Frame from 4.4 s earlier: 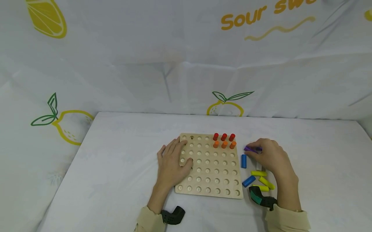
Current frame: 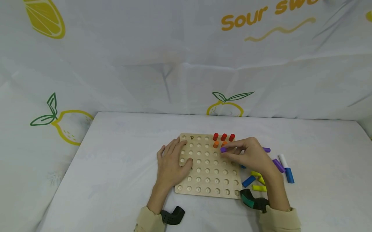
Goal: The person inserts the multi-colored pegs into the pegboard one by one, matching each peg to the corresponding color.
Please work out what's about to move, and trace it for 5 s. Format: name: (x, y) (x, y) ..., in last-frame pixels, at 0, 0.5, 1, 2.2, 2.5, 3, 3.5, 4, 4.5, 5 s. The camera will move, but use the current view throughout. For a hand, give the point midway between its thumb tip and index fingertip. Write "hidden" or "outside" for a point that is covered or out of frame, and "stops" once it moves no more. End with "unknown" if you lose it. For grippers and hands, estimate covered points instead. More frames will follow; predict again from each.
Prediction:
purple peg: (224, 150) (220, 150) (216, 151) stops
right hand: (227, 155) (224, 154) (220, 155) (220, 155) (220, 155) (221, 156) (222, 156) (229, 154) (239, 152) (250, 151)

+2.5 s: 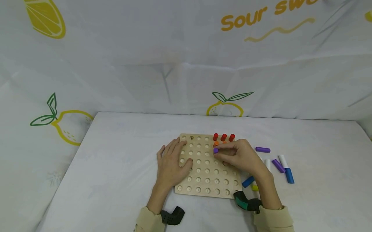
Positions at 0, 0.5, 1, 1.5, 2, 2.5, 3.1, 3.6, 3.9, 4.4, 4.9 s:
right hand: (220, 155) (221, 156) (222, 156) (229, 154) (239, 152) (250, 152) (259, 150) stops

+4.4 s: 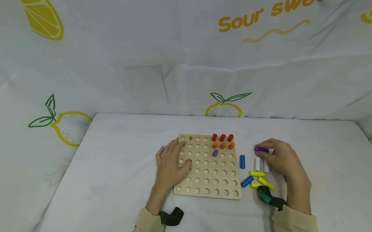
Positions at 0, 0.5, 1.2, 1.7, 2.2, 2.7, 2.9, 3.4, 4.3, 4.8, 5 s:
purple peg: (262, 150) (261, 149) (258, 147) (251, 147) (247, 147) (242, 147) (241, 147) (235, 149) (226, 152) (224, 152) (223, 153)
right hand: (261, 152) (260, 151) (258, 149) (253, 150) (250, 149) (246, 150) (245, 151) (239, 153) (230, 156) stops

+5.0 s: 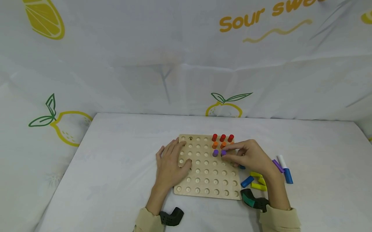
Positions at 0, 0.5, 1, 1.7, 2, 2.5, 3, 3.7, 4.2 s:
right hand: (228, 157) (228, 157) (228, 157) (228, 157) (229, 156) (233, 154) (244, 152) (260, 153) (271, 155)

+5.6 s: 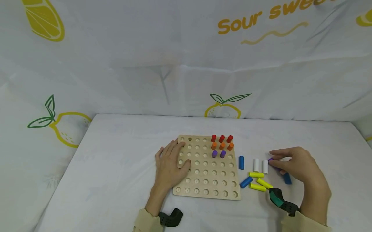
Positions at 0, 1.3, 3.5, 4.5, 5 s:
purple peg: (272, 162) (269, 157) (255, 145) (243, 147) (236, 149)
right hand: (276, 159) (273, 157) (258, 149) (246, 150) (240, 153)

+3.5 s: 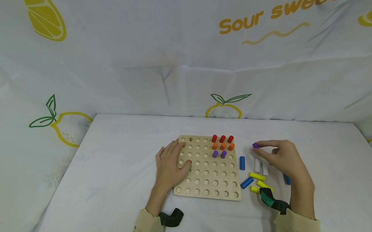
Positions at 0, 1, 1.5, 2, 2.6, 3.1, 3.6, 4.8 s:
purple peg: (256, 146) (243, 147) (237, 149) (233, 151) (231, 154) stops
right hand: (259, 149) (247, 150) (241, 153) (237, 155) (235, 158) (237, 158) (238, 158) (247, 161)

